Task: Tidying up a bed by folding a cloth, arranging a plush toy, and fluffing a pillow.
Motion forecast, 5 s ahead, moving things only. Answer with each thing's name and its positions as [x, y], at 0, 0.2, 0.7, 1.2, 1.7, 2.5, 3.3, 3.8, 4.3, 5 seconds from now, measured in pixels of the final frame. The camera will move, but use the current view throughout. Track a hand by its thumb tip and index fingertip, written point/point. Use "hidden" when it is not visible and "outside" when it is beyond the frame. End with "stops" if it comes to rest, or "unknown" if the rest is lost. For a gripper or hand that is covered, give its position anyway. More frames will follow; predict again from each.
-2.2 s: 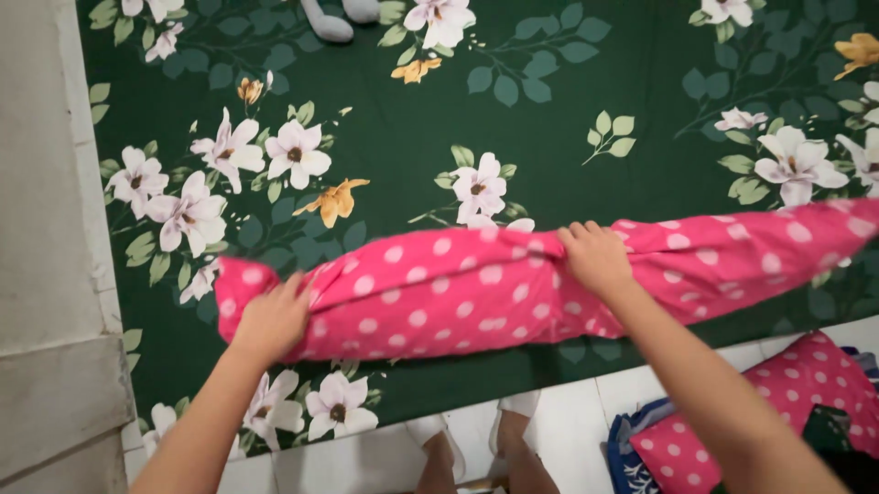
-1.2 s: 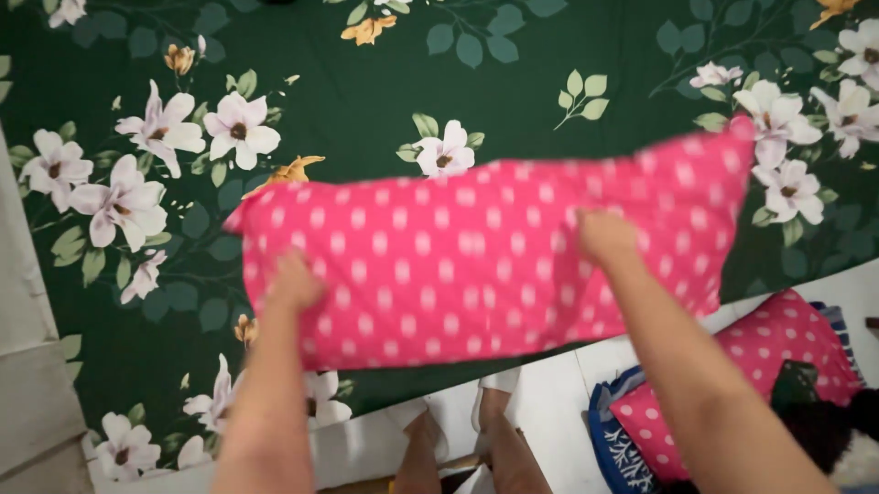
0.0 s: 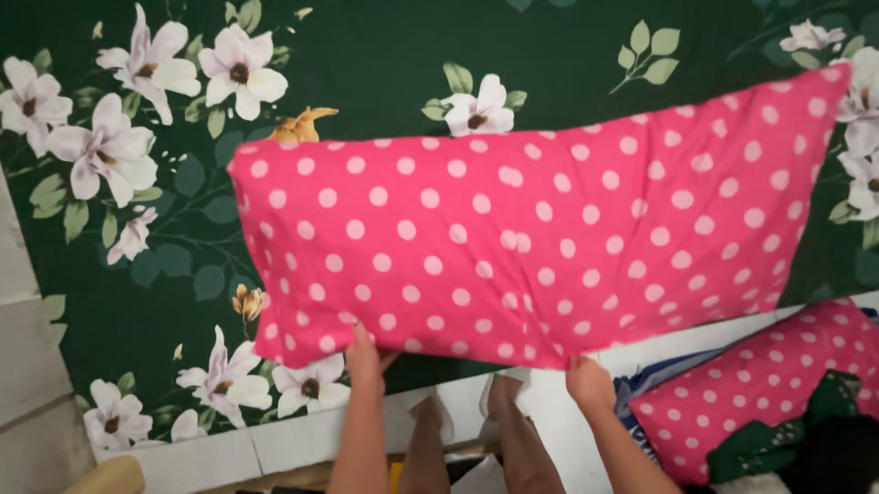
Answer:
long pink polka-dot pillow: [522, 236] [519, 227] [513, 232] [502, 231] [546, 223] [529, 262] [475, 247] [442, 260] [536, 254] outside
left hand: [351, 326]/[372, 325] [355, 317]/[366, 339] [319, 296]/[342, 314] [334, 311]/[351, 334] [298, 334]/[305, 342] [456, 215]/[462, 194] [457, 288]/[458, 255] unknown
right hand: [572, 347]/[577, 359] [571, 325]/[572, 333] [541, 341]/[544, 348] [559, 342]/[562, 349] [595, 325]/[596, 337] [544, 264]/[549, 238] [627, 253]/[635, 235] [683, 220]/[676, 223] [639, 328]/[658, 265] unknown

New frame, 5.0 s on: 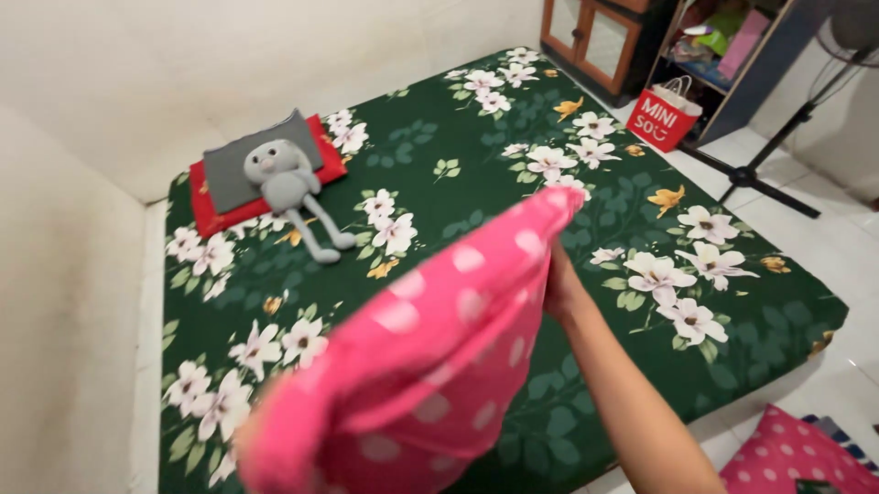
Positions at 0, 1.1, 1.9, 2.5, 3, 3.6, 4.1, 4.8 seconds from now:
long pink polka-dot pillow: [419, 357] [273, 357] [264, 359] [158, 393] outside outside outside outside
left hand: [343, 470]/[324, 437] outside/[6, 305] [24, 345]/[24, 328] outside outside outside outside outside
right hand: [548, 231]/[517, 229] [439, 176]/[437, 162] [392, 144]/[373, 159] [320, 124]/[306, 124] [93, 186]/[125, 175] outside/[10, 267] outside outside

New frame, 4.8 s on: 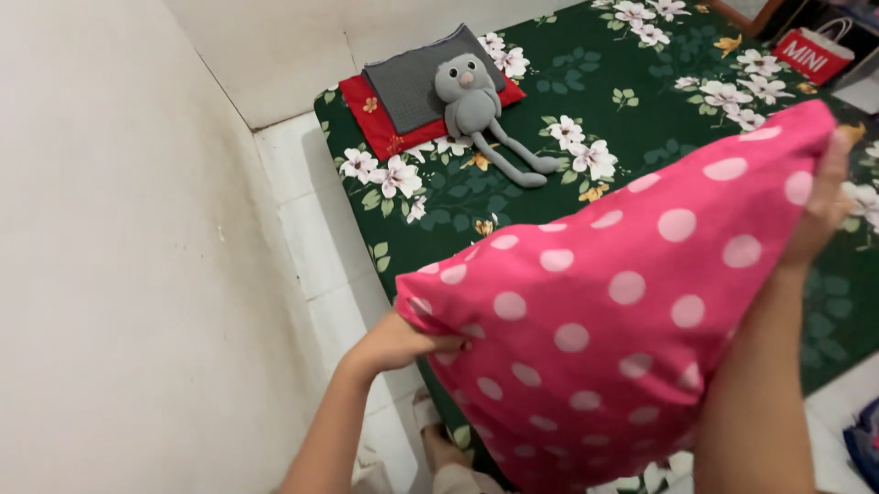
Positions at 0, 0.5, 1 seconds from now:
long pink polka-dot pillow: [604, 316] [550, 222] [477, 200]
left hand: [461, 348]/[464, 321] [450, 228]/[445, 217] [397, 201]/[392, 191]
right hand: [843, 156]/[790, 154] [680, 66]/[662, 87] [529, 75]/[526, 83]

